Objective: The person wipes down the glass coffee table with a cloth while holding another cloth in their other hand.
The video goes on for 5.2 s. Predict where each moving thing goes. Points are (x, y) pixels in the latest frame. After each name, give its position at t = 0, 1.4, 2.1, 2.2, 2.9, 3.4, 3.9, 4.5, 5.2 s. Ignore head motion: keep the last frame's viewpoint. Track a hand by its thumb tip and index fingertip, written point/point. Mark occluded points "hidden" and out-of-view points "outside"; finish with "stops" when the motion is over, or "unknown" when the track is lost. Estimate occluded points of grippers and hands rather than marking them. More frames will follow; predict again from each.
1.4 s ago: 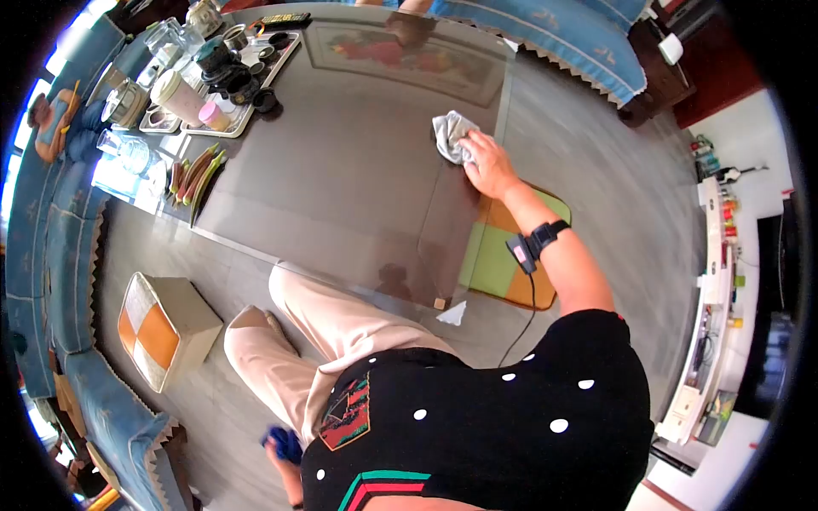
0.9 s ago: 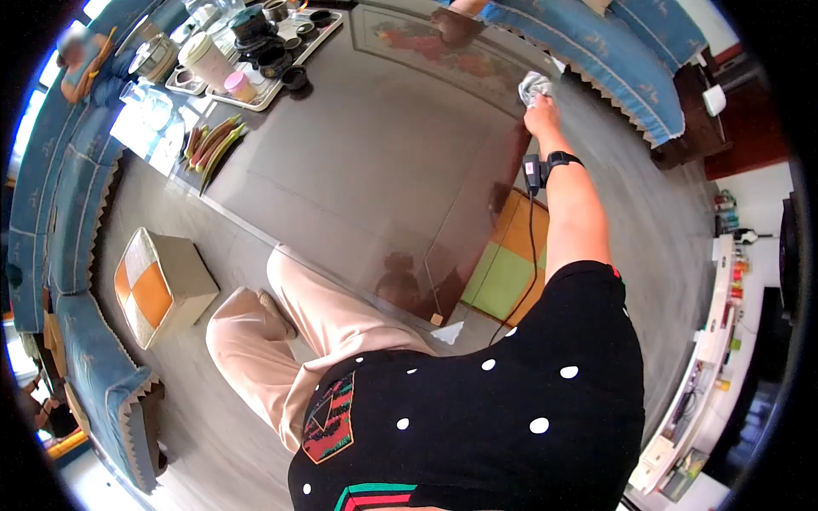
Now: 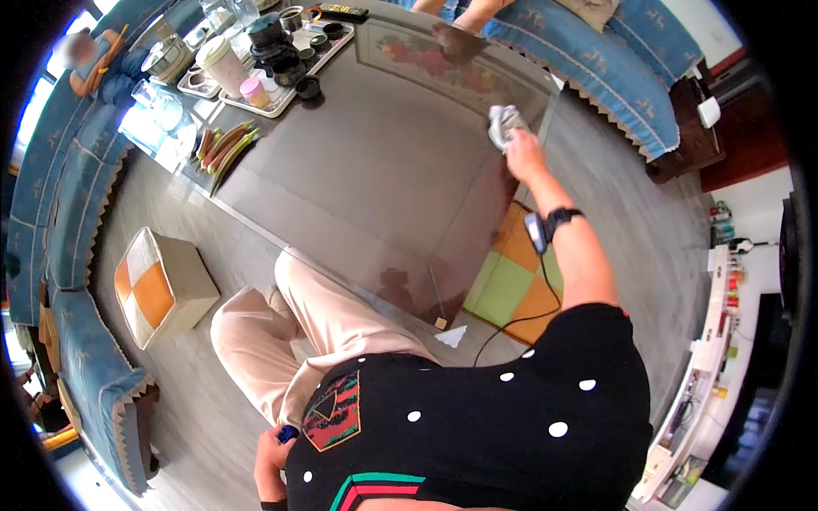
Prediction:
light grey cloth: (505, 125) (470, 91) (492, 125) (509, 108) (318, 157) (453, 85) (338, 95) (337, 141) (264, 192)
dark blue cloth: (288, 433) (275, 402) (277, 400) (276, 401) (275, 398) (271, 401) (271, 399) (270, 401) (277, 398)
left hand: (296, 437)/(290, 433) (253, 387)/(284, 383) (255, 385)/(288, 373) (252, 386)/(285, 374) (254, 381)/(289, 373) (249, 384)/(284, 375) (248, 382)/(287, 373) (250, 384)/(286, 374) (257, 383)/(293, 372)
right hand: (509, 144)/(512, 131) (463, 109)/(465, 92) (490, 149)/(498, 130) (502, 126)/(512, 111) (337, 183)/(326, 161) (449, 103)/(458, 86) (333, 115)/(338, 93) (345, 161)/(342, 141) (278, 214)/(268, 195)

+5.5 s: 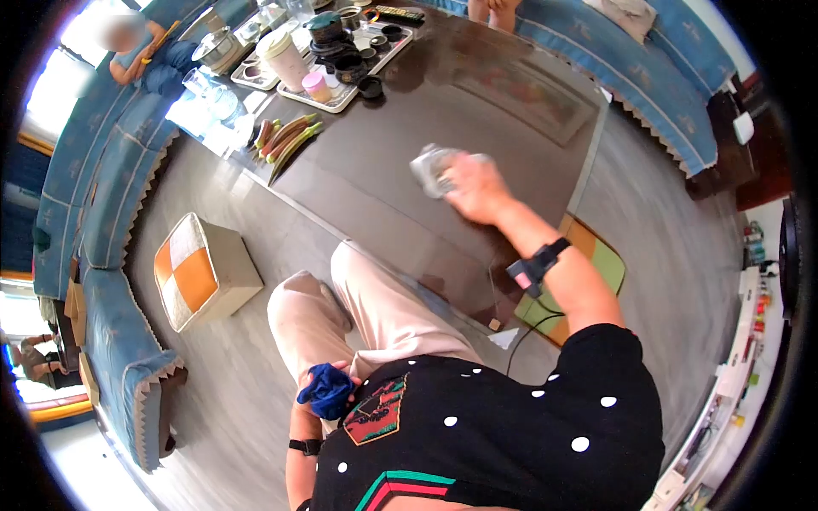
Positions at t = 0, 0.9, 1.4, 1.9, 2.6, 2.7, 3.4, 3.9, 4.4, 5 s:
light grey cloth: (437, 170) (453, 153) (625, 207) (527, 204) (441, 231) (443, 260) (464, 131) (508, 258) (445, 264) (375, 218)
left hand: (307, 372)/(344, 363) (298, 375)/(334, 366) (293, 374)/(328, 361) (298, 366)/(334, 356) (300, 367)/(337, 359) (299, 369)/(336, 360) (297, 379)/(331, 365) (297, 374)/(332, 361) (296, 377)/(332, 364) (297, 382)/(334, 369)
right hand: (451, 195)/(447, 176) (460, 180)/(460, 156) (627, 197)/(632, 195) (541, 206)/(549, 192) (444, 255)/(464, 227) (453, 274)/(466, 253) (472, 138)/(481, 133) (526, 260)/(522, 242) (460, 294)/(459, 260) (402, 236)/(395, 210)

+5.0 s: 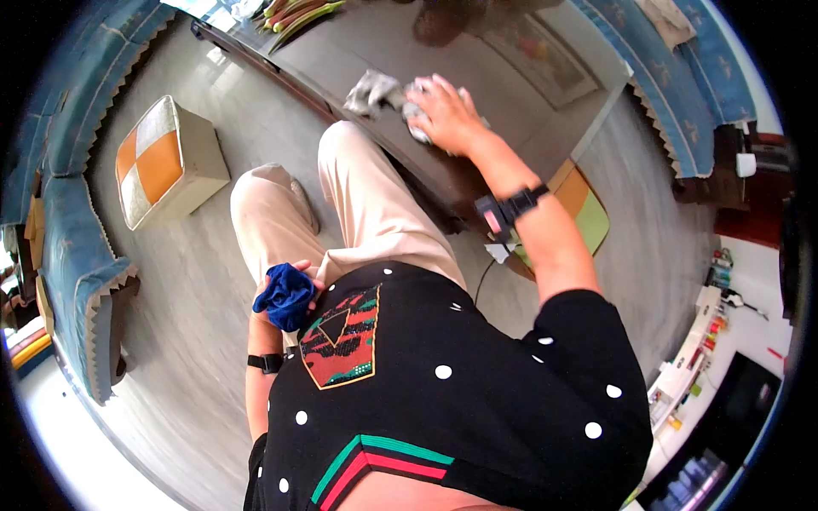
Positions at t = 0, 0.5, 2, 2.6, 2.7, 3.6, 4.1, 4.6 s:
light grey cloth: (387, 97) (437, 190) (321, 104) (381, 156) (413, 180) (369, 136) (542, 198) (442, 209)
left hand: (264, 275)/(309, 263) (256, 273)/(300, 261) (251, 277)/(297, 266) (249, 282)/(296, 266) (249, 282)/(296, 267) (252, 282)/(300, 265) (252, 273)/(300, 261) (254, 270)/(303, 258)
right hand: (414, 121)/(411, 95) (451, 205)/(454, 172) (316, 89)/(312, 76) (399, 154)/(392, 140) (426, 178)/(420, 162) (370, 138)/(366, 123) (571, 207)/(582, 181) (454, 228)/(456, 192)

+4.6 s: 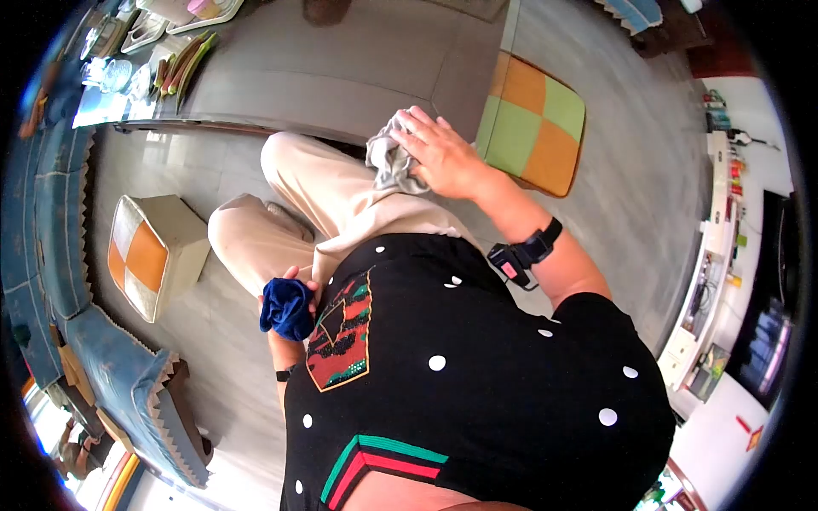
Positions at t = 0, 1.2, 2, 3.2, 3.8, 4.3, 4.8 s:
light grey cloth: (392, 156) (359, 101) (456, 75) (379, 56) (462, 56) (389, 94) (470, 93)
right hand: (414, 168)/(397, 133) (380, 84)/(379, 53) (481, 74)/(486, 41) (388, 47)/(389, 32) (470, 45)/(478, 33) (398, 98)/(412, 74) (486, 110)/(491, 96)

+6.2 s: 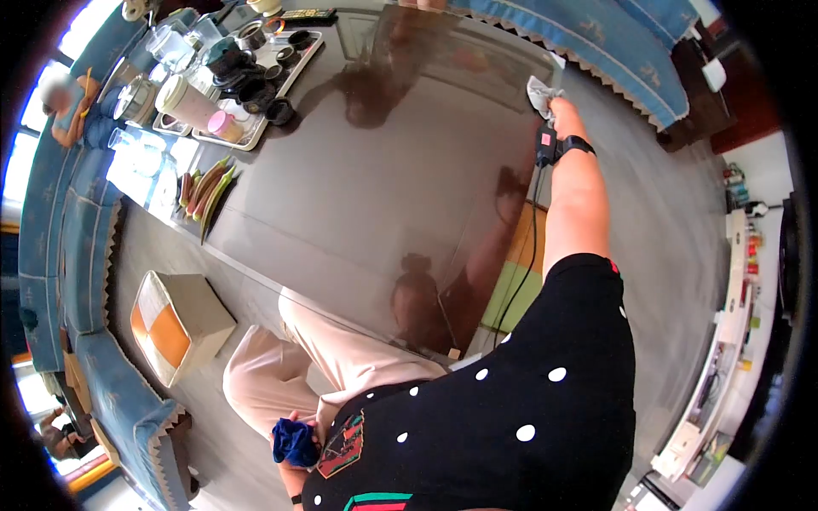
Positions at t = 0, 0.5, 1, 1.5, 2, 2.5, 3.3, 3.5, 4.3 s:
light grey cloth: (541, 96) (529, 187) (478, 333) (532, 156) (442, 106) (615, 186) (458, 149) (438, 155) (525, 107)
right hand: (544, 99)/(545, 103) (533, 189)/(530, 183) (481, 330)/(481, 314) (541, 160)/(542, 152) (457, 124)/(463, 109) (614, 176)/(617, 172) (448, 139)/(466, 106) (423, 169)/(437, 131) (514, 108)/(530, 91)

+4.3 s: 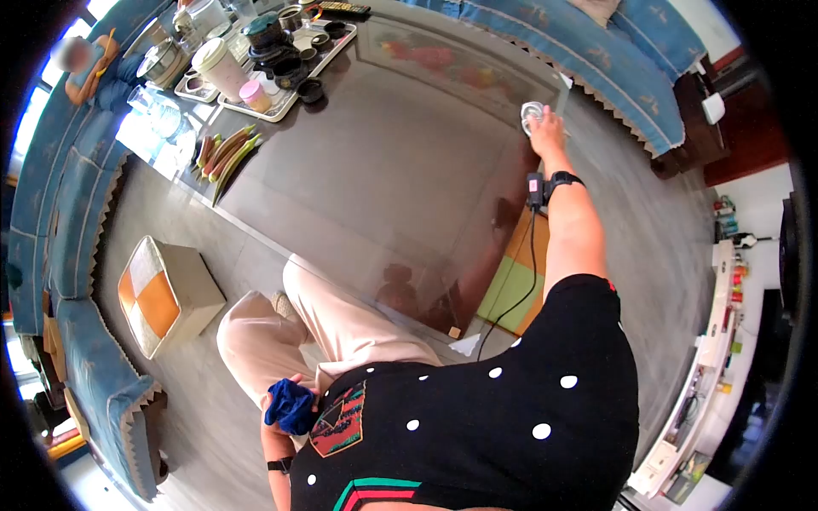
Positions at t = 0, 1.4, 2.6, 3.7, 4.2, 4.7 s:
light grey cloth: (533, 118) (363, 177) (311, 233) (278, 171) (462, 203) (441, 123)
right hand: (523, 117)/(539, 104) (357, 203)/(356, 163) (316, 262)/(298, 221) (268, 191)/(269, 155) (455, 219)/(466, 182) (427, 129)/(446, 101)

